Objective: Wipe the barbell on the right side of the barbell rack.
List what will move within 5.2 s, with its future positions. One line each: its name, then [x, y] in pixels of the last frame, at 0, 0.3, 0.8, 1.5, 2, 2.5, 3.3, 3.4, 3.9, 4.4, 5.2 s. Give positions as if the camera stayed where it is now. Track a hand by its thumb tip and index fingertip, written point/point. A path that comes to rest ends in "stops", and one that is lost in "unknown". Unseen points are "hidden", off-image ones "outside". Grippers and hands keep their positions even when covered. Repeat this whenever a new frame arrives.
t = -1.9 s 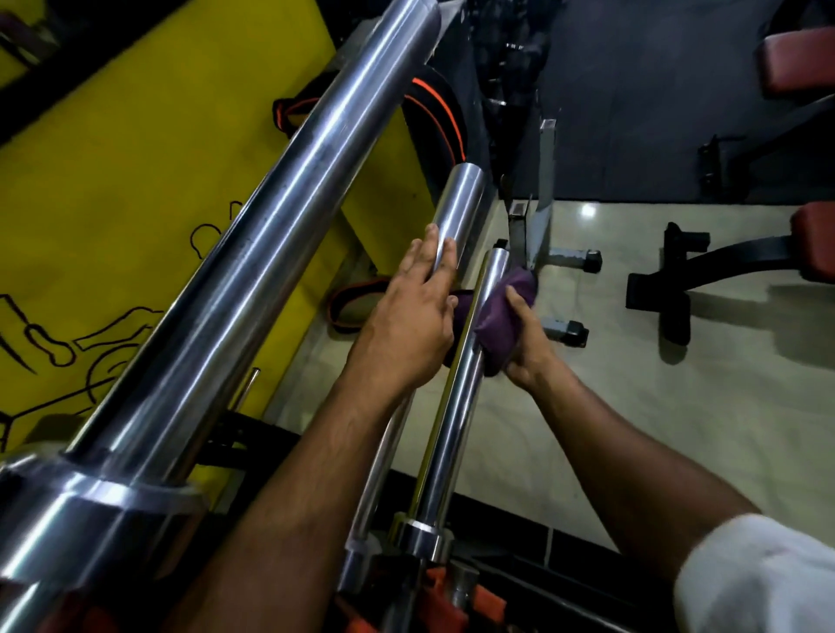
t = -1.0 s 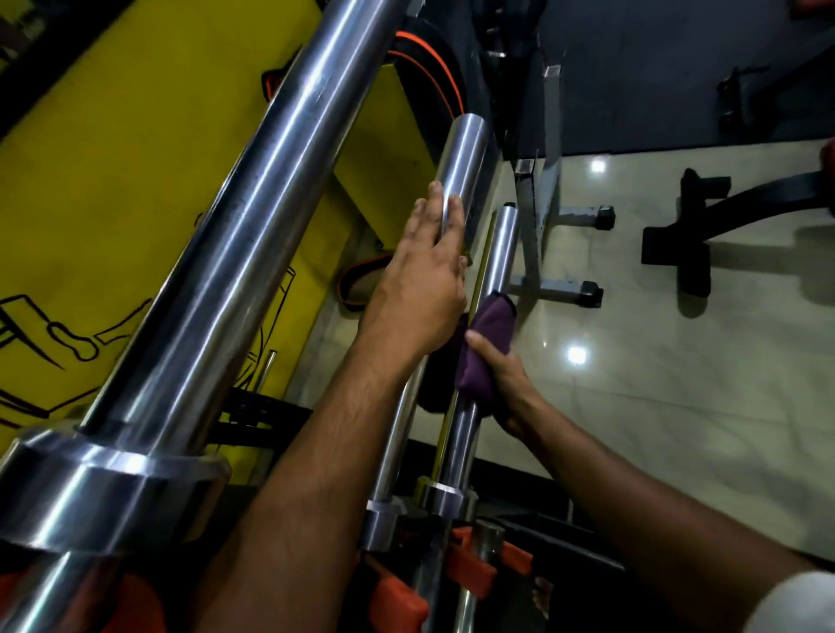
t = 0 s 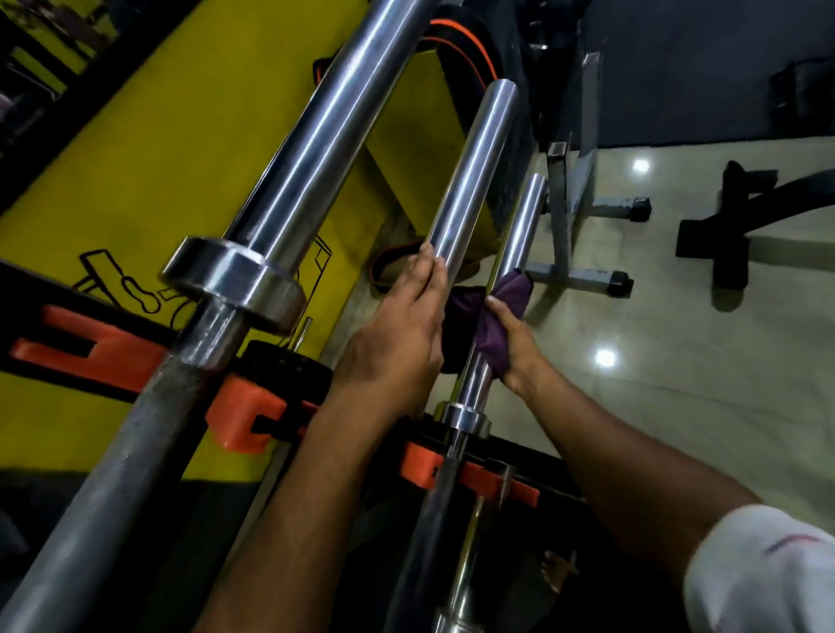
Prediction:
purple cleaning cloth: [493, 322] [482, 361] [497, 376] [483, 353] [501, 412] [505, 430] [434, 494] [435, 491] [452, 509] outside [404, 598]
left hand: [440, 306]/[439, 246] [443, 297]/[442, 246] [435, 535]/[449, 482] [428, 589]/[422, 524] [426, 589]/[424, 521] [429, 585]/[424, 520] [412, 608]/[418, 526] [412, 607]/[418, 525] outside outside outside
right hand: [477, 302]/[475, 309] [460, 355]/[475, 351] [491, 400]/[499, 356] [417, 397]/[425, 389] [492, 385]/[483, 399] [467, 439]/[476, 424] [452, 526]/[437, 450] [447, 522]/[437, 445] [462, 561]/[469, 545] outside outside/[392, 563]

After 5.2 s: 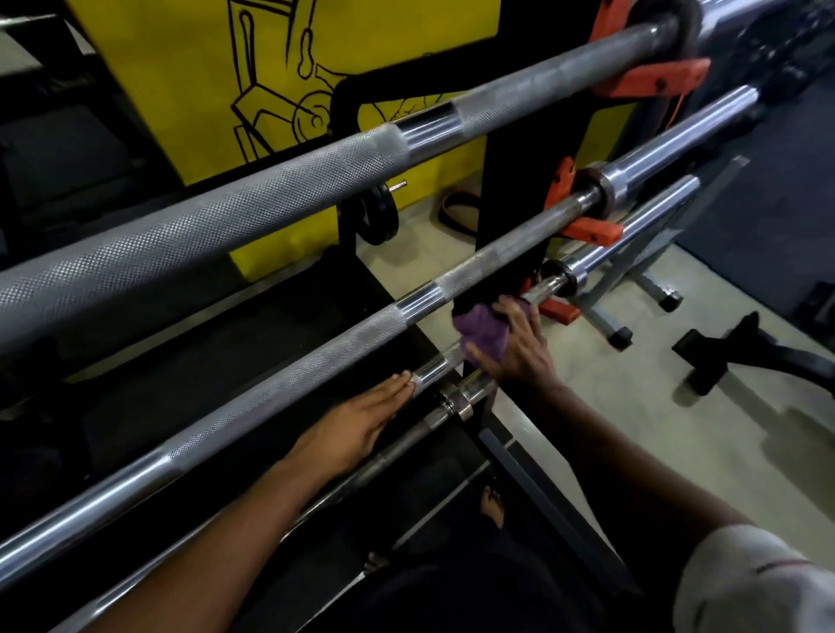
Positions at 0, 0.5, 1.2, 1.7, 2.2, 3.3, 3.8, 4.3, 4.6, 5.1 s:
purple cleaning cloth: [484, 332] [457, 344] [525, 383] [508, 314] [493, 330] [404, 392] [398, 390] [475, 365] [497, 399] [463, 408]
left hand: [388, 415]/[412, 379] [388, 414]/[410, 380] [386, 415]/[411, 380] [378, 417]/[411, 380] [366, 422]/[410, 379] [369, 418]/[343, 400] [369, 419]/[332, 398] [369, 421]/[332, 396] [358, 435]/[314, 415] [340, 451]/[294, 431]
right hand: [467, 346]/[484, 311] [435, 360]/[449, 331] [545, 374]/[528, 365] [541, 294]/[515, 294] [494, 299]/[479, 308] [421, 411]/[415, 373] [427, 402]/[419, 383] [481, 406]/[460, 386] [484, 382]/[477, 380] [449, 427]/[438, 415]

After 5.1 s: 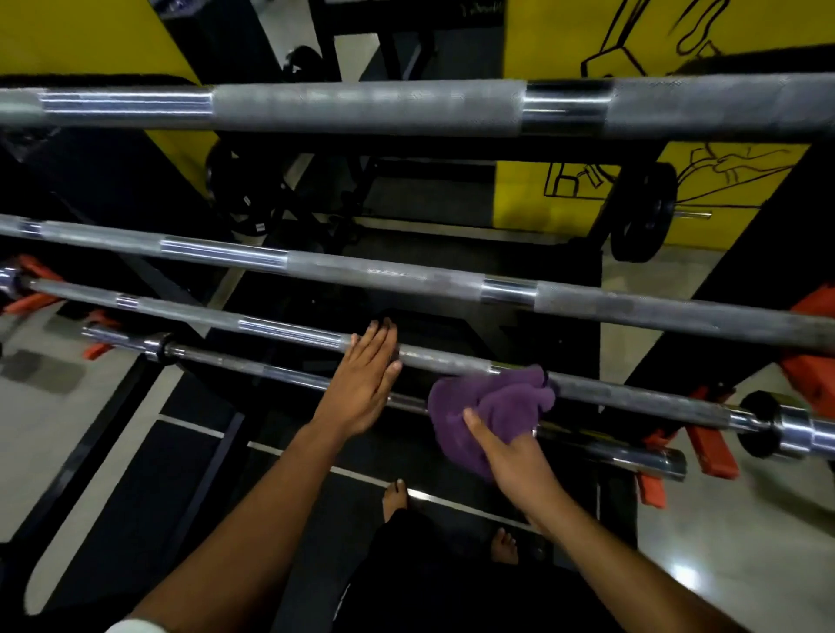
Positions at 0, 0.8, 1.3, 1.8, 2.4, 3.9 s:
purple cleaning cloth: [487, 414] [351, 363] [433, 377] [385, 366] [256, 340] [330, 318]
left hand: [389, 357]/[382, 322] [292, 318]/[265, 309] [295, 319]/[264, 305] [254, 317]/[248, 304] [223, 323]/[213, 299] [304, 294]/[324, 284]
right hand: [461, 413]/[464, 398] [374, 364]/[330, 334] [467, 389]/[410, 349] [411, 387]/[358, 338] [287, 348]/[237, 319] [292, 332]/[347, 292]

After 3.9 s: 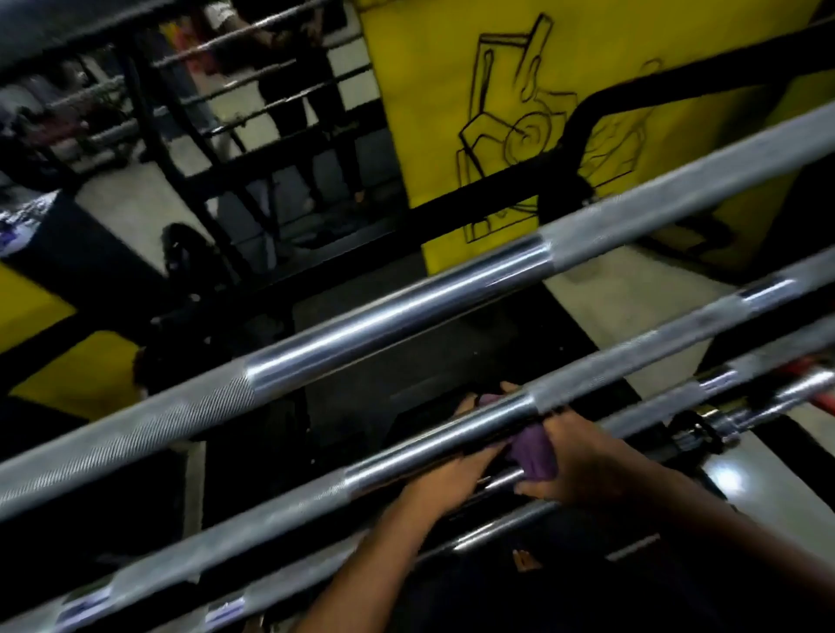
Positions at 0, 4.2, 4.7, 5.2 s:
purple cleaning cloth: [528, 444] hidden [451, 511] [390, 552]
left hand: [506, 435]/[502, 413] [278, 520]/[350, 479] [305, 515]/[353, 491] outside/[241, 590]

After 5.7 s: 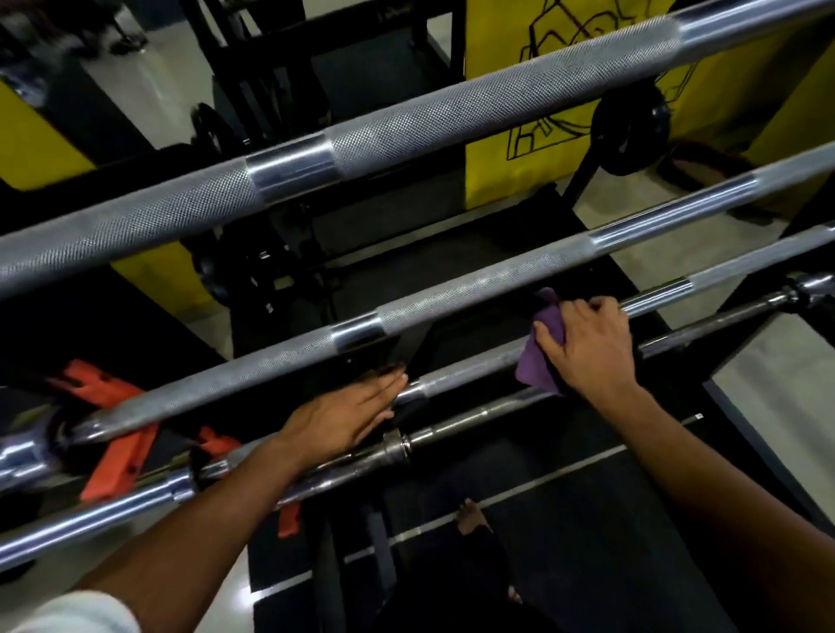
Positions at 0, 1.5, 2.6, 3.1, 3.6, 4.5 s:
purple cleaning cloth: [545, 347] [517, 338] [530, 361] [462, 377] [483, 371] [482, 452]
left hand: [390, 412]/[404, 375] [332, 429]/[373, 393] [327, 433]/[373, 393] [322, 432]/[370, 393] [324, 432]/[373, 394] [355, 420]/[358, 373]
right hand: [543, 324]/[568, 325] [499, 336]/[519, 336] [586, 342]/[545, 336] [522, 356]/[485, 352] [530, 345]/[502, 352] [475, 418]/[490, 384]

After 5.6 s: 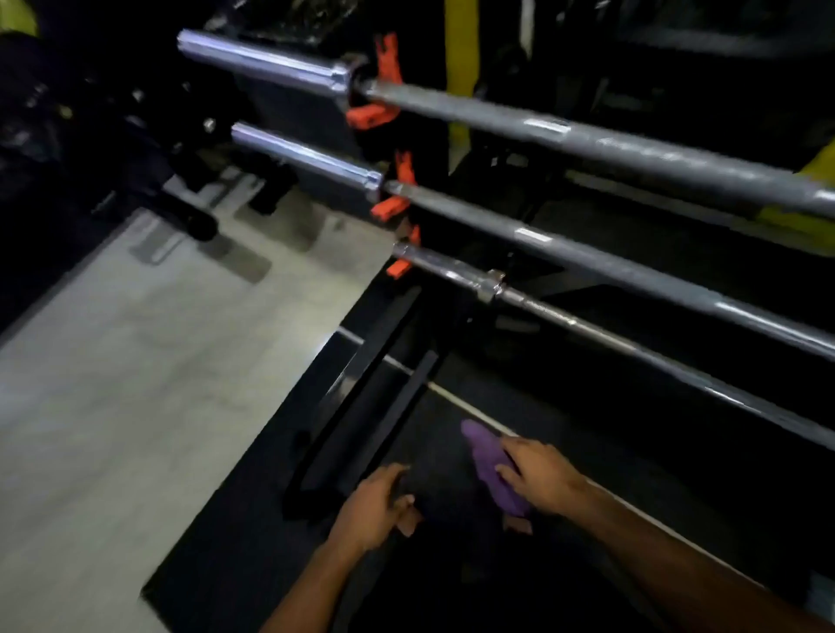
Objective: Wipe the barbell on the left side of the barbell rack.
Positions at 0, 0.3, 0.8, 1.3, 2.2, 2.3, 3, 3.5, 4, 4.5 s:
purple cleaning cloth: [494, 467] [427, 528] [244, 624] [138, 572] [5, 388] [33, 368] [183, 273] [226, 192] [426, 236] [497, 236]
left hand: [406, 510]/[413, 483] outside outside outside [22, 385]/[32, 359] [39, 366]/[55, 346] [192, 250]/[197, 246] [263, 144]/[275, 140] [369, 97]/[401, 81] [375, 94]/[404, 86]
right hand: [496, 470]/[500, 463] [428, 526]/[433, 515] [237, 615]/[243, 603] [134, 564]/[138, 556] outside/[4, 383] [21, 384]/[39, 359] [174, 269]/[189, 270] [237, 193]/[242, 170] [453, 198]/[479, 214] [483, 195]/[509, 210]

